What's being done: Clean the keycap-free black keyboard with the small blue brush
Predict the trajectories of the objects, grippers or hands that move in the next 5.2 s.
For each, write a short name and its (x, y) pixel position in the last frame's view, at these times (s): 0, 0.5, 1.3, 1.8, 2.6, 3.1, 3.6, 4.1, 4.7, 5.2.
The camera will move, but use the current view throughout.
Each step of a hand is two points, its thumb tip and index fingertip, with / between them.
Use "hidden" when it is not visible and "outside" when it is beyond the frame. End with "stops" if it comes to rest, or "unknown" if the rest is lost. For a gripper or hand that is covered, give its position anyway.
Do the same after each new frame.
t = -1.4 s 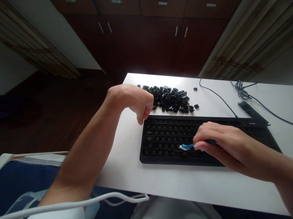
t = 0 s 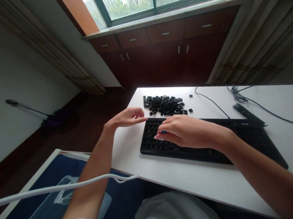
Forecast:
small blue brush: (163, 133) (161, 139) (150, 139) (152, 136) (152, 133) (155, 136) (157, 140) (149, 141) (152, 142) (159, 138)
left hand: (146, 120)/(143, 120) (148, 115)/(141, 123) stops
right hand: (160, 137)/(164, 140) (154, 137)/(166, 142) (152, 136)/(162, 143) (150, 132)/(161, 139) (150, 129)/(156, 136) (151, 134)/(156, 139) (153, 138)/(158, 142) (148, 140)/(156, 144) (146, 139)/(156, 143) (154, 134)/(165, 138)

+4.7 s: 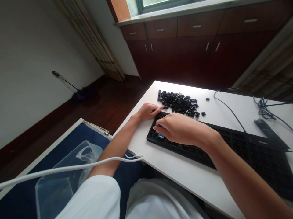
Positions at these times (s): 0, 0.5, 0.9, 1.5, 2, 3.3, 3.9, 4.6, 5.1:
small blue brush: (160, 132) (168, 130) (174, 129) (172, 132) (163, 122) (178, 128) stops
right hand: (156, 129)/(164, 134) (164, 126)/(173, 132) (171, 126)/(181, 132) (169, 128)/(179, 135) (166, 122)/(164, 126) (182, 127)/(179, 130) (176, 126)/(180, 132) (177, 126)/(182, 132) (178, 126)/(183, 132)

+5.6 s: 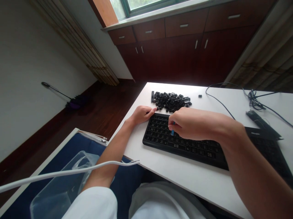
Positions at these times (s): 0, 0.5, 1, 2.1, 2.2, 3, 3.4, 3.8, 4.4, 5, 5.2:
small blue brush: (173, 130) (176, 130) (179, 129) (177, 131) (177, 131) (178, 132) (178, 131) (178, 132) (177, 134) (175, 136) (173, 132)
right hand: (173, 127)/(180, 133) (175, 127)/(182, 133) (180, 126)/(183, 129) (178, 129)/(184, 134) (179, 128)/(186, 134) (178, 128)/(185, 134) (177, 129)/(184, 132) (176, 130)/(185, 133) (175, 130)/(185, 136) (186, 134)/(183, 138) (177, 130)/(183, 135)

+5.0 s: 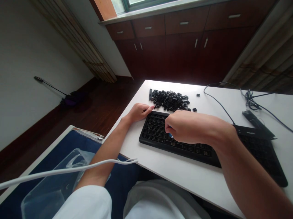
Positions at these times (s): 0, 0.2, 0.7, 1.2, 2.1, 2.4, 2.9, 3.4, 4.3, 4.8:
small blue brush: (171, 134) (169, 130) (169, 129) (166, 131) (157, 130) (158, 133) (156, 131) (153, 130) (150, 129) (149, 129)
right hand: (182, 132)/(179, 137) (173, 128)/(179, 133) (167, 126)/(176, 131) (165, 129)/(174, 133) (153, 126)/(161, 130) (158, 127)/(167, 134) (154, 127)/(165, 134) (151, 126)/(161, 131) (153, 126)/(160, 131) (150, 127)/(157, 130)

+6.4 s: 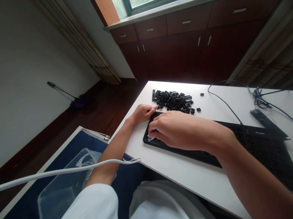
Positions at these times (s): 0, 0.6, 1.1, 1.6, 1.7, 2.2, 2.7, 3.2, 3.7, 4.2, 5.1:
small blue brush: (151, 137) (155, 131) (148, 127) (142, 123) (143, 134) (139, 139) (148, 109) (148, 112) (173, 100) (185, 106) (171, 109)
right hand: (153, 134)/(161, 139) (158, 126)/(164, 131) (143, 127)/(143, 128) (144, 121)/(145, 123) (143, 131)/(145, 134) (141, 135)/(146, 143) (149, 111)/(155, 117) (149, 110)/(155, 114) (175, 98)/(177, 99) (184, 102)/(188, 109) (169, 106)/(177, 112)

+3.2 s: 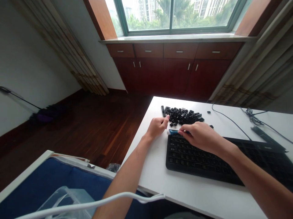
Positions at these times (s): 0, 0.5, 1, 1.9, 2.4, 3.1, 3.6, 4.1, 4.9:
small blue brush: (178, 132) (209, 120) (219, 126) (208, 129) (202, 132) (199, 134) (194, 128) (196, 135) (195, 135)
left hand: (170, 117)/(166, 129) (174, 121)/(167, 131) (177, 125)/(168, 131) stops
right hand: (182, 130)/(183, 134) (213, 119)/(211, 119) (219, 122)/(220, 128) (208, 126)/(213, 132) (202, 129)/(208, 136) (198, 131)/(205, 138) (198, 126)/(197, 133) (196, 131)/(199, 137) (195, 132)/(195, 137)

